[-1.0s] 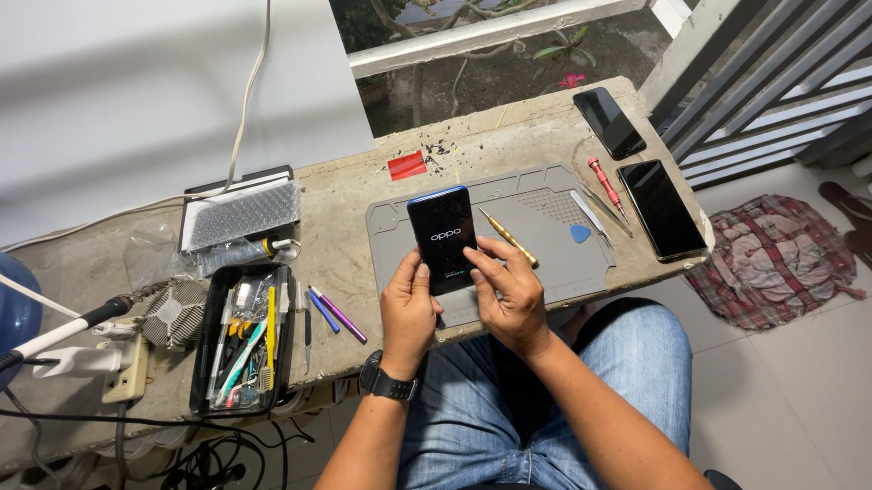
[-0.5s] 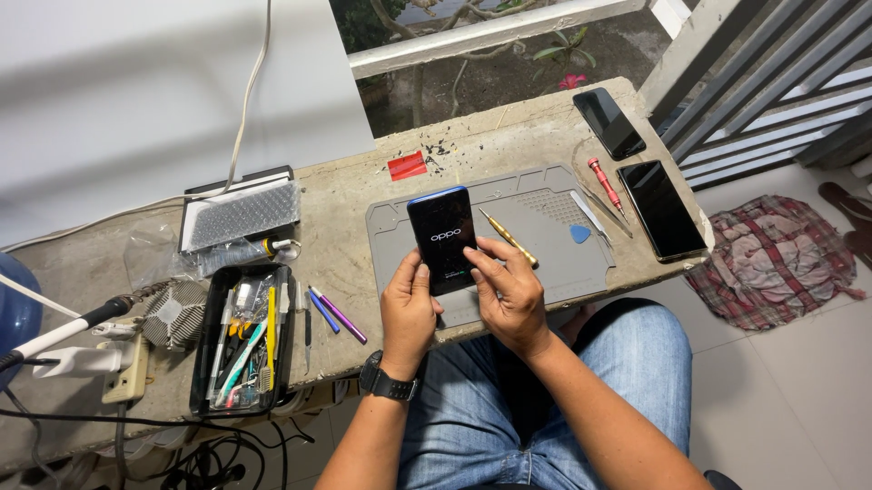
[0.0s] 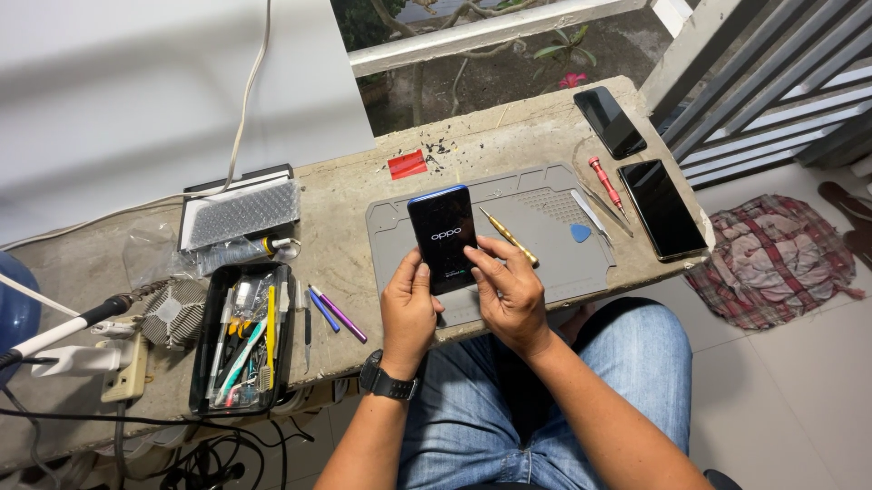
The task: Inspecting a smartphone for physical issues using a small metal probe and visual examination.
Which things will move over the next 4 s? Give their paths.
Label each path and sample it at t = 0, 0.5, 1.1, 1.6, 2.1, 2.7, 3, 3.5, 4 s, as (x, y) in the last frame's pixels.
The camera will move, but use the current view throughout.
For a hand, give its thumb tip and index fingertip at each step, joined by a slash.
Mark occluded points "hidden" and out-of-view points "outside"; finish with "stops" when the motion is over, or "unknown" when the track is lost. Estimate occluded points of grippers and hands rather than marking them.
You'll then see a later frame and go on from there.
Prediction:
right hand: (477, 266)/(466, 248) (477, 266)/(466, 249) (476, 266)/(465, 249) (476, 266)/(465, 248) (476, 266)/(465, 249) (476, 266)/(465, 248) (477, 266)/(466, 248) (471, 268)/(461, 253) (483, 250)/(484, 233)

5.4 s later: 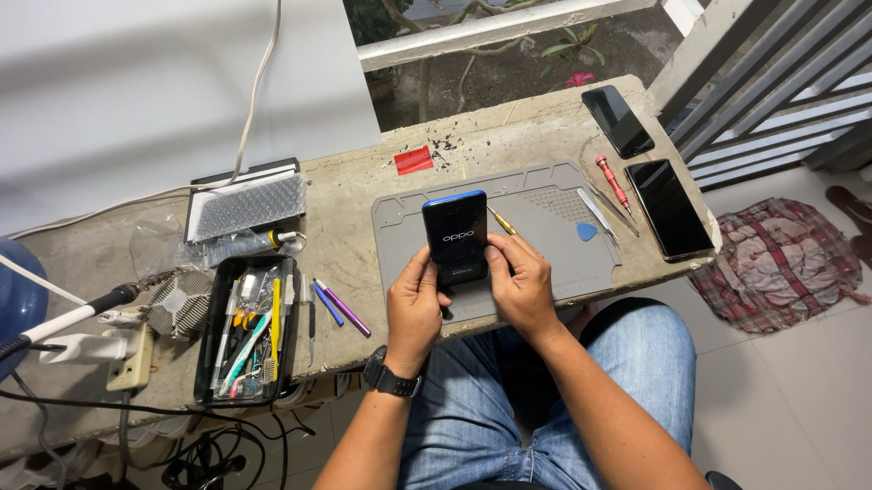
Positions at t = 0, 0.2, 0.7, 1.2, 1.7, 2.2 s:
right hand: (492, 245)/(478, 238) (506, 243)/(490, 241) (507, 243)/(498, 244) (501, 243)/(493, 242) (498, 245)/(491, 238) (492, 248)/(486, 234)

